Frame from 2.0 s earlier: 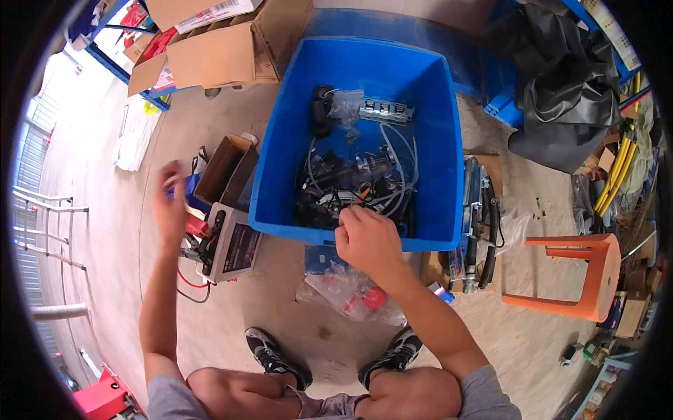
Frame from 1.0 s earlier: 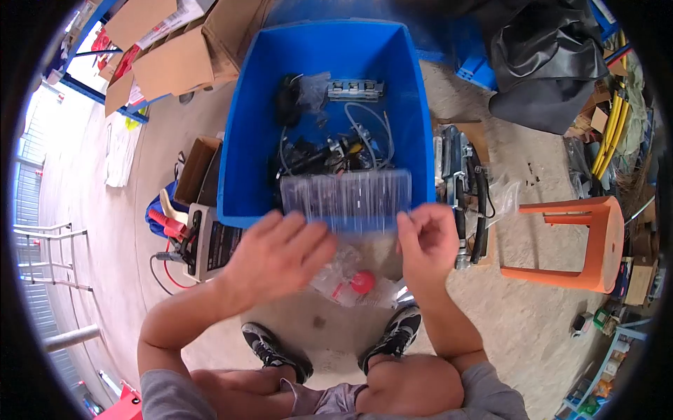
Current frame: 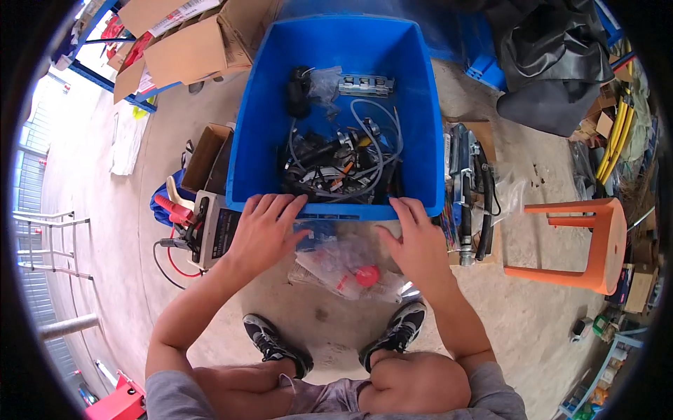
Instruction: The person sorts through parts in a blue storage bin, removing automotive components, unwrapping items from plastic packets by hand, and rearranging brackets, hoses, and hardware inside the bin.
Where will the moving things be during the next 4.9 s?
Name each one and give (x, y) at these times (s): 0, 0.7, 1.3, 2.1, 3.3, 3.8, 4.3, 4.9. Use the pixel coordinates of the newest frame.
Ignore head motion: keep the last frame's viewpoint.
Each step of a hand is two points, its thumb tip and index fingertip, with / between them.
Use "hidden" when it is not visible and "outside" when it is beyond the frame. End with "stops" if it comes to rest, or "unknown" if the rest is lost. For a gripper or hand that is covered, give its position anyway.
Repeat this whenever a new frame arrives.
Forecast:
blue plastic storage bin: (336, 121) (338, 150) (350, 162) (346, 151) stops
small flat dark strip: hidden hidden hidden hidden (481, 200) (474, 233) hidden hidden
black oblong handle: hidden hidden hidden hidden (415, 211) (415, 211) (412, 214) (456, 228)
left hand: (302, 227)/(303, 197) (313, 246)/(306, 233) (317, 251)/(316, 233) (319, 232)/(310, 235) (410, 198)/(421, 181) (398, 201)/(404, 194) (399, 211)/(409, 205) (445, 247)/(456, 222)
right hand: (387, 222)/(394, 205) (369, 174)/(380, 164) (297, 132)/(301, 127) (367, 176)/(364, 169) (482, 209)/(492, 203) (476, 234)/(479, 230) (491, 216)/(491, 217) (454, 242)/(466, 224)

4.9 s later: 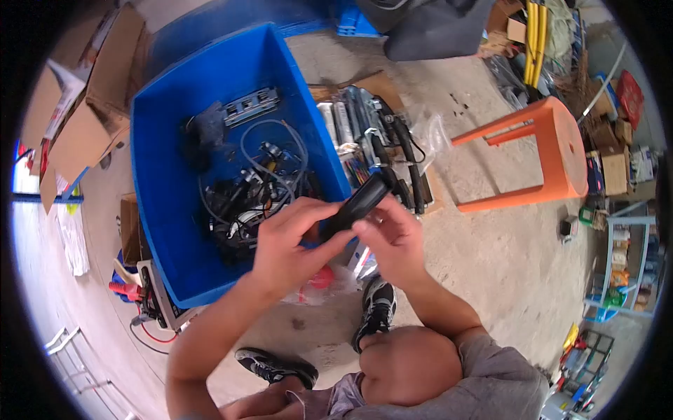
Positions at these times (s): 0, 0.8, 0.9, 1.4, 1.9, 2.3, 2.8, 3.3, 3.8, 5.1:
black oblong handle: (355, 207) (416, 177) (410, 174) (410, 188) stops
black rod with metal coupling: (237, 194) (237, 194) (237, 194) (237, 194) (235, 193) (239, 194) (230, 202) (219, 180) (271, 153) (270, 149)
coiled translucent hose: (271, 176) (271, 176) (271, 176) (266, 163) (278, 171) (272, 164) (281, 169) (284, 195) (286, 190) (285, 217)
tangle of black cables and metal parts: (250, 210) (250, 210) (250, 210) (249, 222) (251, 221) (254, 220) (259, 220) (260, 221) (253, 213) (241, 212)
left hand: (345, 234)/(343, 205) (325, 326)/(329, 310) (268, 297)/(273, 293) (229, 238)/(230, 233) (228, 211)/(227, 201) (233, 215)/(225, 209) (235, 227)/(230, 231) (232, 194)/(230, 200) (288, 158)/(282, 170) (287, 195)/(271, 154)
right hand: (354, 226)/(358, 202) (403, 175)/(414, 170) (394, 163)/(400, 156) (259, 204)/(257, 198) (283, 233)/(284, 226) (262, 204)/(264, 190) (289, 188)/(294, 182) (297, 201)/(301, 198) (278, 235)/(279, 227) (267, 164)/(288, 155)

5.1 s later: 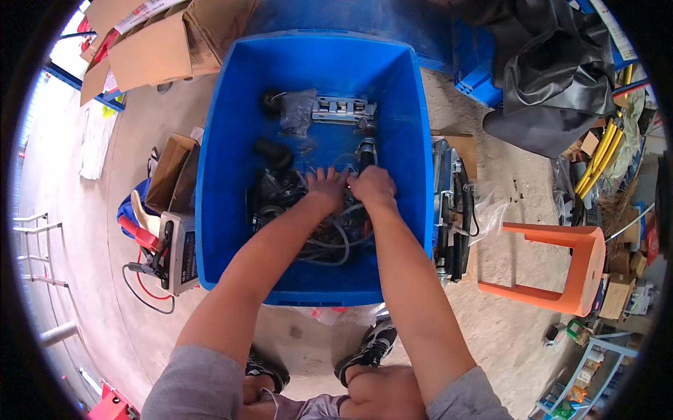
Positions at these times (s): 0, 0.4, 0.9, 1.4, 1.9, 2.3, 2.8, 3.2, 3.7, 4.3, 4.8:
blue plastic storage bin: (318, 168) (318, 168) (318, 168) (318, 168) (318, 168) (318, 168) (318, 168) (310, 186) stops
black rod with metal coupling: (367, 173) (368, 173) (369, 180) (367, 180) (365, 174) (368, 178) (340, 206) stops
coiled translucent hose: (331, 231) (334, 232) (310, 238) (302, 224) (286, 204) (301, 214) (291, 229) stops
tangle of black cables and metal parts: (294, 210) (289, 209) (282, 215) (284, 218) (282, 211) (293, 225) (286, 231) stops
short black fitting with silver tip: hidden hidden hidden hidden hidden hidden hidden hidden (353, 195) (342, 156) (338, 158)
left hand: (346, 214)/(346, 167) (351, 210)/(361, 186) (292, 247)/(300, 232) (349, 227)/(352, 196) (336, 229)/(328, 216) (291, 212)/(294, 193) (283, 287)/(270, 282) (271, 325)/(270, 303) stops
right hand: (347, 180)/(367, 180) (360, 171)/(372, 177) (368, 161)/(365, 169) (366, 180)/(377, 174) (363, 190)/(377, 180) (362, 183)/(365, 182) (336, 212)/(333, 208) (330, 266)/(328, 243) (352, 178)/(356, 173) (348, 148)/(354, 151) (293, 220)/(319, 187)

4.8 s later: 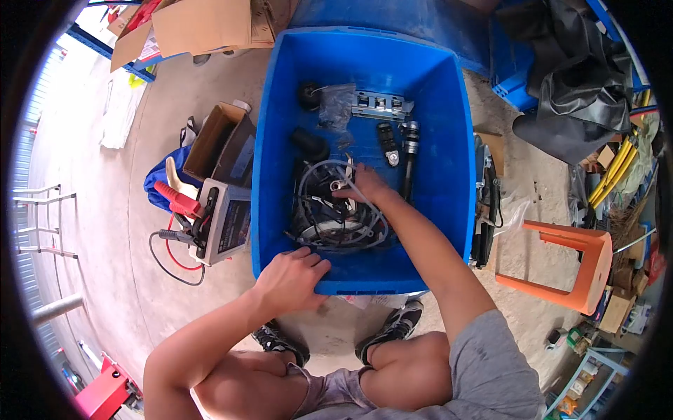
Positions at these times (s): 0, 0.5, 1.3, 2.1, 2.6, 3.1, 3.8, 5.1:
blue plastic storage bin: (363, 163) (365, 162) (363, 163) (363, 165) (362, 164) (363, 166) (370, 140) (380, 130)
coiled translucent hose: (336, 205) (356, 207) (350, 193) (376, 177) (377, 183) (384, 168) stops
tangle of black cables and metal parts: (328, 208) (337, 203) (335, 200) (345, 192) (340, 195) (355, 159) stops
left hand: (324, 291)/(320, 270) (325, 291)/(322, 269) (322, 293)/(321, 268) (322, 294)/(322, 270) (322, 292)/(322, 269) (316, 292)/(315, 271) (328, 243)/(324, 228) (440, 262)/(433, 248)
right hand: (337, 197)/(362, 168) (391, 183)/(398, 174) (389, 149)/(389, 148) (355, 206)/(373, 180) (340, 213)/(358, 187) (366, 174)/(379, 151) (470, 175)/(479, 165) (458, 270)/(462, 264)

